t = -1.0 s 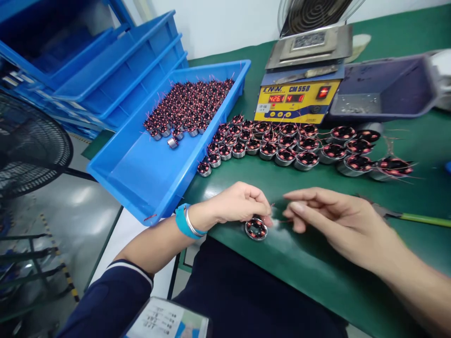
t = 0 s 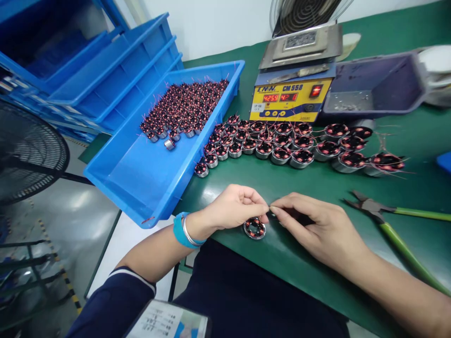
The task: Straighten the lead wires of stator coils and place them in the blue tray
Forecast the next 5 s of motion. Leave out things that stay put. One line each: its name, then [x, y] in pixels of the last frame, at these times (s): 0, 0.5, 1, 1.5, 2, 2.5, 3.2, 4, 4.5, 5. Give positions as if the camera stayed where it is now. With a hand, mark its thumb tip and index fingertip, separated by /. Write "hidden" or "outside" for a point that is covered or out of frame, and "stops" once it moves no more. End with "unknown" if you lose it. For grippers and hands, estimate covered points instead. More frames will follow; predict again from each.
copper-wound stator coil in metal ring: [254, 228] [255, 227] [254, 230] [252, 233] [252, 234] [251, 235] [250, 235] [261, 225] [266, 219] [267, 218]
left hand: [277, 213]/[266, 211] [269, 209]/[266, 209] [269, 212]/[266, 211] [272, 220]/[268, 218] [268, 220]/[266, 219] [269, 221]/[266, 220] [269, 223]/[265, 220] [283, 210]/[265, 206] [271, 205]/[249, 200] [230, 166]/[227, 179]
right hand: [276, 204]/[269, 212] [278, 209]/[262, 207] [278, 208]/[267, 213] [266, 206]/[277, 227] [275, 215]/[272, 223] [277, 217]/[276, 226] [273, 220]/[271, 226] [268, 225]/[274, 213] [262, 222]/[259, 207] [263, 222]/[256, 208]

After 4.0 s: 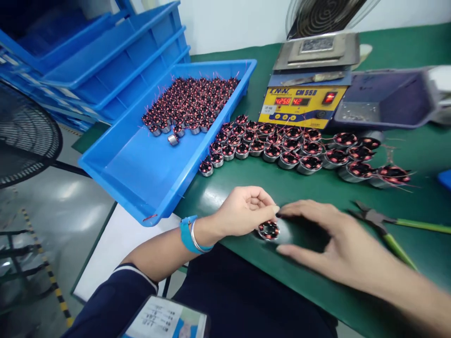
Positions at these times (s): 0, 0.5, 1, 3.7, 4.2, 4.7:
copper-wound stator coil in metal ring: [268, 229] [273, 223] [273, 222] outside outside hidden
left hand: [292, 215]/[272, 209] [282, 210]/[256, 202] [243, 166]/[236, 179] unknown
right hand: [276, 229]/[280, 217] [269, 225]/[266, 210] [269, 225]/[262, 211] outside/[339, 12] outside outside

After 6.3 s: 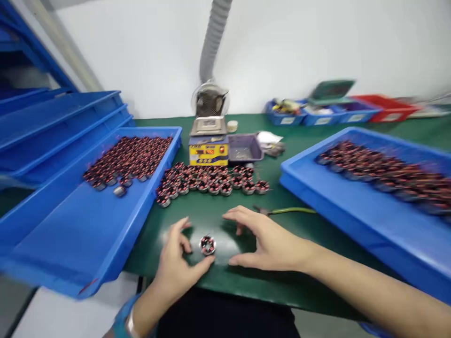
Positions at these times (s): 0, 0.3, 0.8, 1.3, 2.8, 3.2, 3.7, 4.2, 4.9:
copper-wound stator coil in metal ring: [207, 245] [205, 244] [202, 245] [201, 250] stops
right hand: [234, 249]/[226, 212] [221, 246]/[217, 216] [199, 234]/[204, 242] [213, 216]/[222, 217] [208, 226]/[203, 225] [209, 223]/[206, 226] [206, 224]/[208, 230] [211, 223]/[207, 229] [210, 225]/[208, 229]

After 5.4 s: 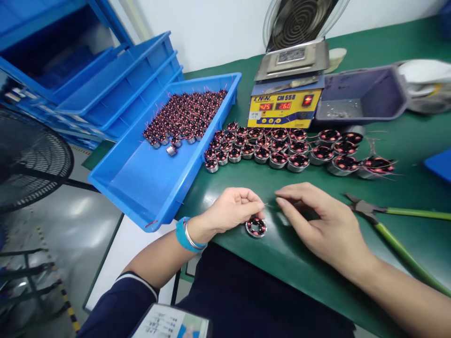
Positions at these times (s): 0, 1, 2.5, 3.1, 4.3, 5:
copper-wound stator coil in metal ring: [256, 226] [257, 227] [255, 232] [256, 234] [256, 236] [263, 229]
left hand: [270, 205]/[261, 208] [272, 207]/[262, 210] [275, 218]/[262, 214] [273, 219]/[262, 215] [274, 222]/[263, 217] [281, 210]/[261, 208]
right hand: [278, 199]/[273, 201] [275, 208]/[267, 211] [286, 216]/[268, 215] [280, 216]/[269, 219] [273, 216]/[271, 223] unknown

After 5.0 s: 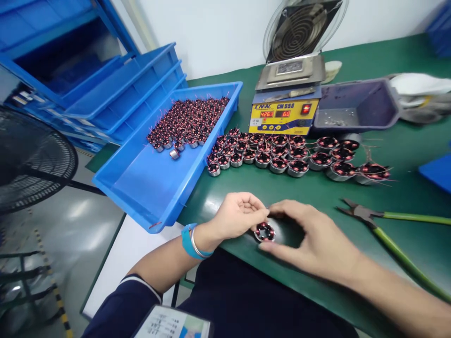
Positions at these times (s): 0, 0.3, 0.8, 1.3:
left hand: [281, 214]/[262, 211] [236, 174]/[230, 183] [275, 222]/[255, 220] [256, 209]/[240, 208]

